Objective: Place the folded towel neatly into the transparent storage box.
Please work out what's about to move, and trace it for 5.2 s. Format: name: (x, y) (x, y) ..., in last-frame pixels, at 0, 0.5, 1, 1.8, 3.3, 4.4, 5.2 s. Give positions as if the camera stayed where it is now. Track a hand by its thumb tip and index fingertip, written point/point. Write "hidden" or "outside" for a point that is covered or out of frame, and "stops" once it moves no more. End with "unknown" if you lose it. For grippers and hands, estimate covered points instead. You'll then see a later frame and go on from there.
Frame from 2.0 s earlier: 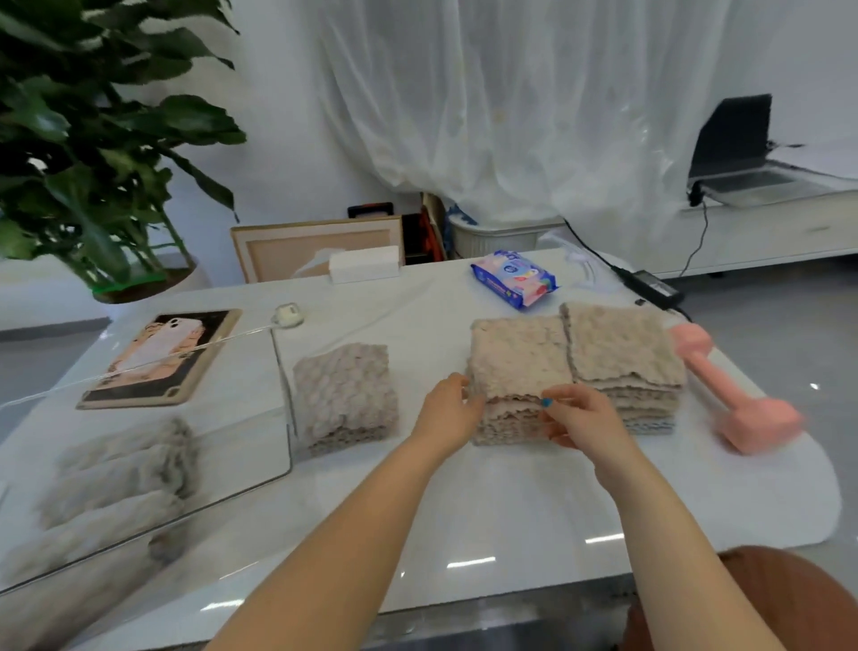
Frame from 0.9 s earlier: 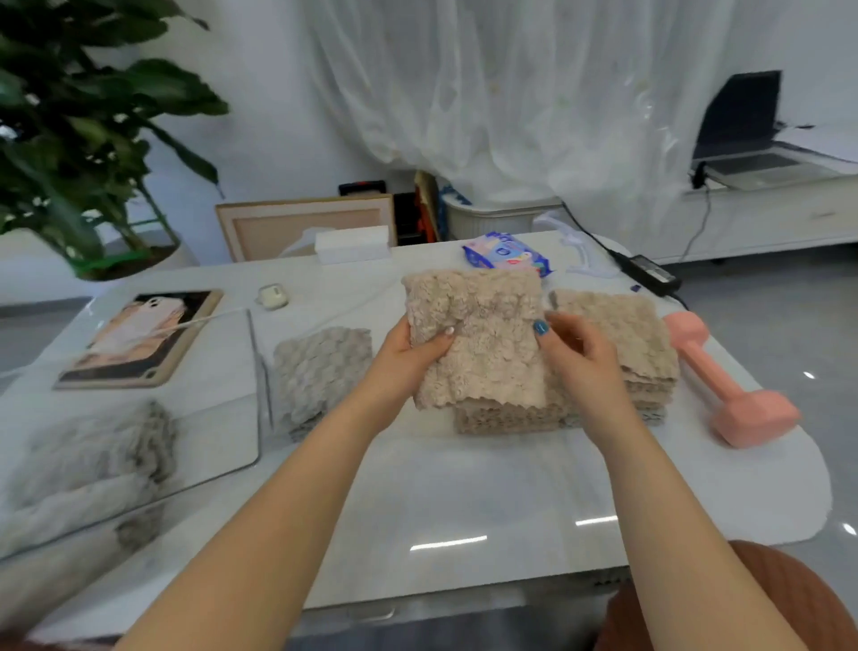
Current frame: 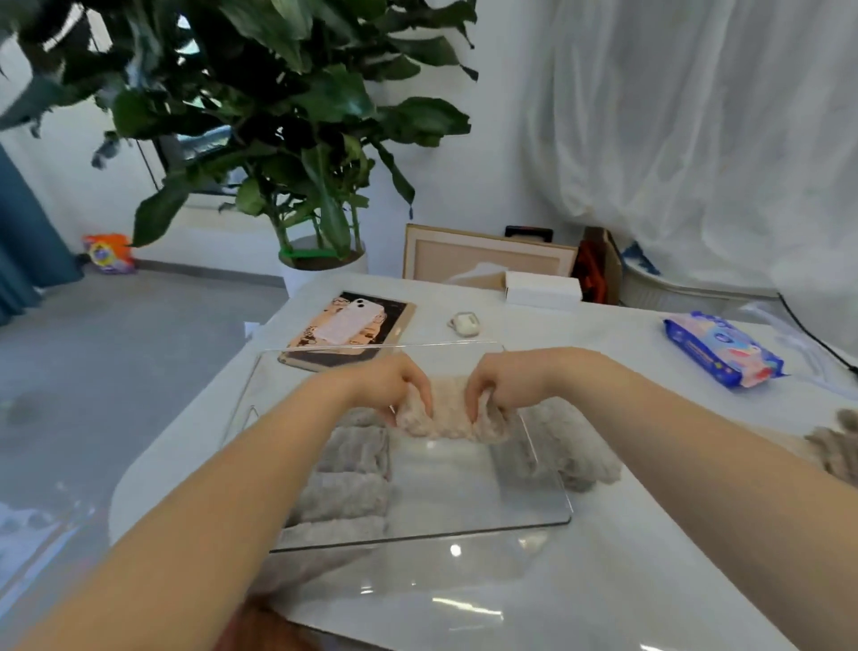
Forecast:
beige folded towel: (449, 407) (429, 426) (429, 430) (451, 422) stops
beige folded towel: (758, 475) (758, 475) (758, 475) (758, 475) (702, 462) (437, 445) (448, 470)
left hand: (387, 392)/(426, 418) (387, 419)/(410, 439) (378, 423)/(402, 441) (688, 439)/(696, 433) (659, 382)/(662, 393) (394, 441)/(411, 455) (436, 418)/(456, 427)
right hand: (504, 392)/(471, 424) (462, 426)/(455, 417) (468, 433)/(461, 416) (852, 521)/(830, 512) (753, 459)/(741, 423) (466, 448)/(464, 453) (545, 432)/(501, 429)

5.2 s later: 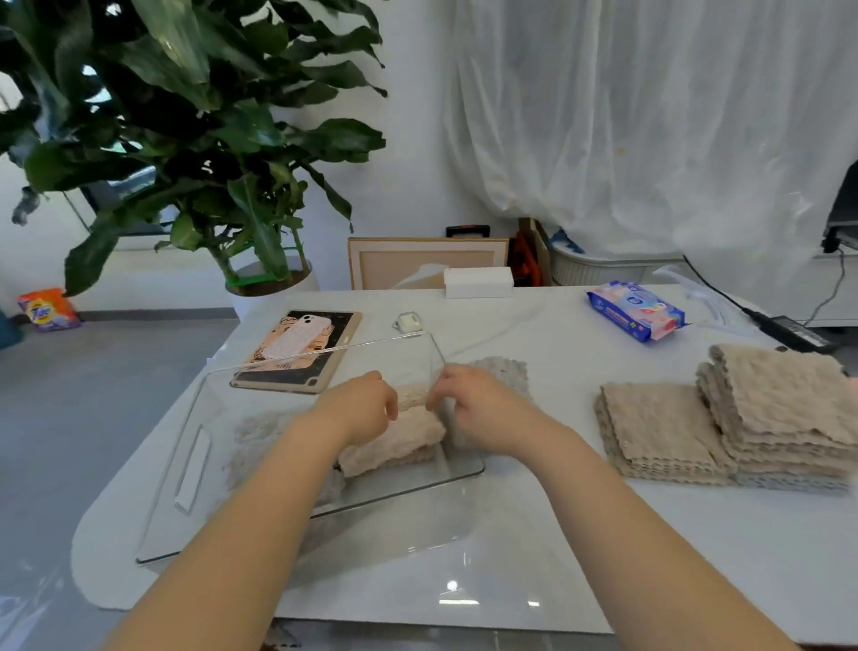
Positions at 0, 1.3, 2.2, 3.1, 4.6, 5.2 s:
beige folded towel: (660, 423) (660, 423) (672, 426) (561, 384) (385, 451) (383, 460)
left hand: (374, 407)/(396, 413) (615, 427)/(608, 410) (679, 428)/(628, 412) (535, 361)/(530, 331) (338, 462)/(370, 460) (349, 456)/(364, 461)
right hand: (464, 401)/(428, 405) (702, 471)/(678, 440) (723, 494)/(680, 463) (574, 371)/(561, 370) (417, 451)/(411, 454) (429, 444)/(413, 430)

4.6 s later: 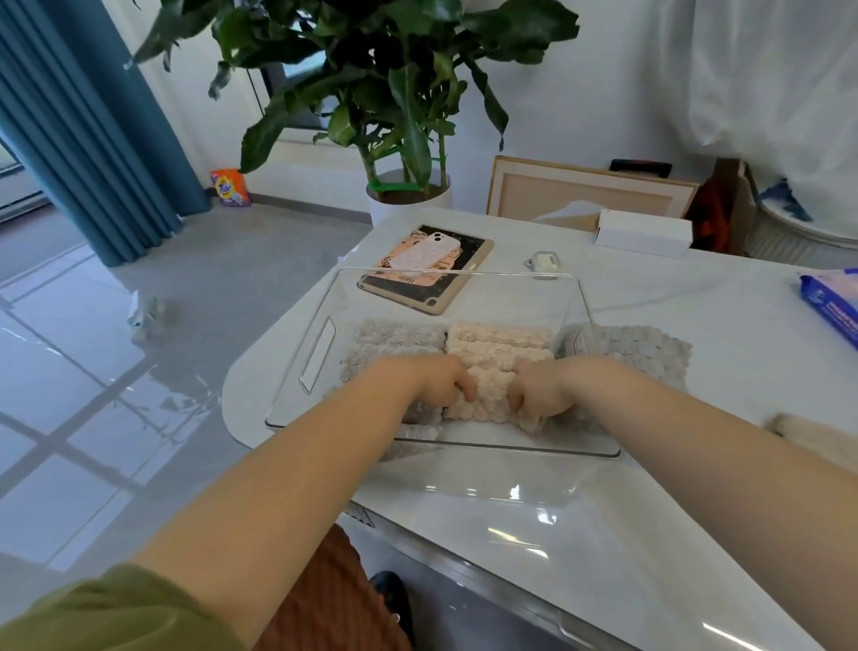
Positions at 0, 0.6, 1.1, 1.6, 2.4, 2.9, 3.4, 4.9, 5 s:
beige folded towel: (492, 395) (490, 405) (511, 413) (496, 414) (502, 394) stops
beige folded towel: (818, 439) (818, 439) (818, 439) (818, 439) (818, 439) (818, 439) (824, 480) (512, 412) (501, 433)
left hand: (442, 390)/(472, 398) (455, 389)/(469, 398) (483, 420)/(482, 403) (466, 434)/(456, 414) (455, 426)/(443, 383) (565, 315)/(571, 293) (742, 448)/(727, 425) (450, 409)/(473, 428) (467, 437)/(472, 444)
right hand: (525, 406)/(517, 406) (541, 403)/(526, 382) (558, 397)/(551, 409) (533, 425)/(515, 400) (552, 384)/(537, 358) (706, 346)/(712, 332) (855, 480)/outside (588, 384)/(548, 417) (562, 411)/(530, 442)

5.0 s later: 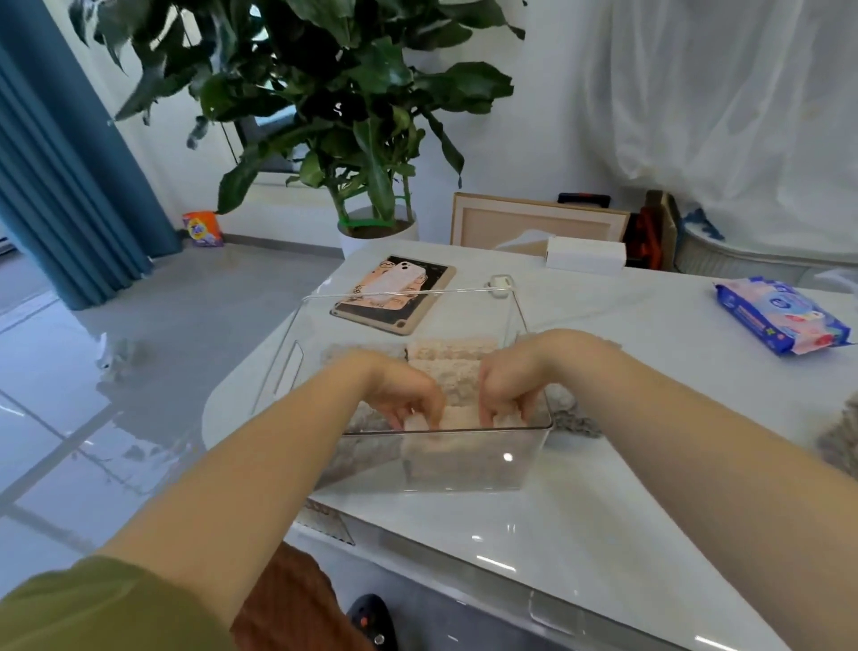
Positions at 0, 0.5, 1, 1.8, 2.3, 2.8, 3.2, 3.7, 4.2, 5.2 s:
beige folded towel: (463, 427) (454, 414) (453, 420) (463, 450) stops
gray folded towel: (570, 405) (570, 405) (570, 405) (572, 362) (589, 380) (640, 347) (623, 340) (448, 332) (370, 330) (371, 342)
left hand: (432, 432)/(438, 438) (406, 409)/(428, 426) (409, 418)/(429, 432) (630, 380)/(637, 375) (569, 394)/(535, 391) (632, 344)/(570, 323) (605, 328)/(595, 308) (422, 320)/(424, 322) (310, 329)/(351, 327) (327, 344)/(331, 330)
right hand: (511, 401)/(487, 431) (477, 420)/(470, 396) (482, 417)/(480, 412) (619, 365)/(598, 347) (607, 380)/(600, 371) (638, 340)/(617, 328) (630, 288)/(581, 287) (463, 298)/(453, 296) (442, 342)/(413, 337) (412, 354)/(391, 353)

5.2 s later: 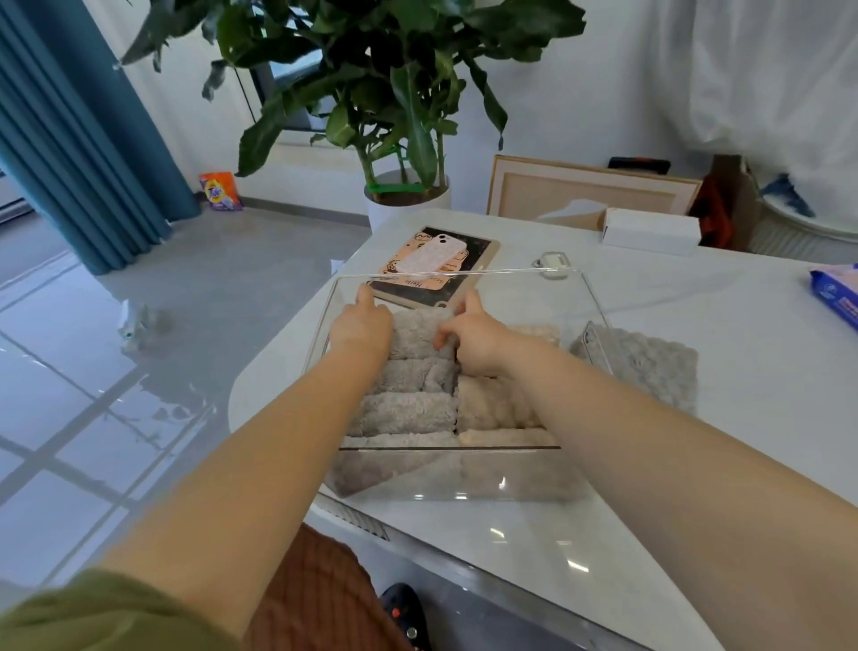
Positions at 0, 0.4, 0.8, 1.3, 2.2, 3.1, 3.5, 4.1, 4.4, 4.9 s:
gray folded towel: (643, 368) (643, 368) (642, 380) (680, 393) (739, 301) (411, 310) (411, 365) (409, 353) (412, 368) (396, 361)
left hand: (366, 332)/(369, 316) (541, 307)/(550, 307) (694, 439)/(676, 386) (690, 434)/(708, 426) (677, 302)/(671, 284) (365, 272)/(385, 285) (384, 383)/(387, 315) (377, 356)/(387, 310) (367, 373)/(386, 313) (501, 311)/(515, 284)
right hand: (463, 347)/(439, 345) (700, 314)/(675, 283) (806, 439)/(781, 429) (754, 397)/(741, 397) outside/(749, 284) (441, 280)/(429, 294) (421, 372)/(435, 312) (418, 372)/(441, 311) (430, 394)/(443, 340) (643, 318)/(615, 302)

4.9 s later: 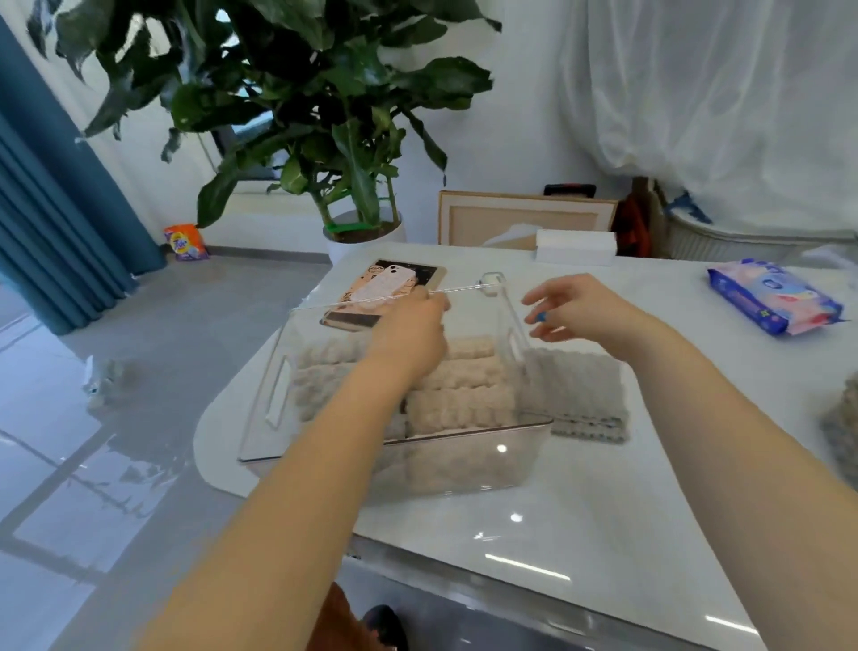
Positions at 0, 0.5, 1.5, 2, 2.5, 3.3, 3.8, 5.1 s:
gray folded towel: (576, 392) (580, 390) (643, 340) (435, 333) (371, 408) (375, 415) (321, 394) (321, 394)
left hand: (435, 323)/(447, 300) (603, 403)/(553, 375) (628, 352)/(630, 344) (390, 324)/(414, 309) (330, 418)/(322, 403) (310, 425)/(325, 403) (445, 338)/(456, 337) outside
right hand: (550, 318)/(528, 307) (740, 459)/(720, 450) (709, 378)/(702, 318) (496, 348)/(462, 325) (406, 409)/(386, 409) (409, 407)/(381, 416) (585, 353)/(540, 340) outside

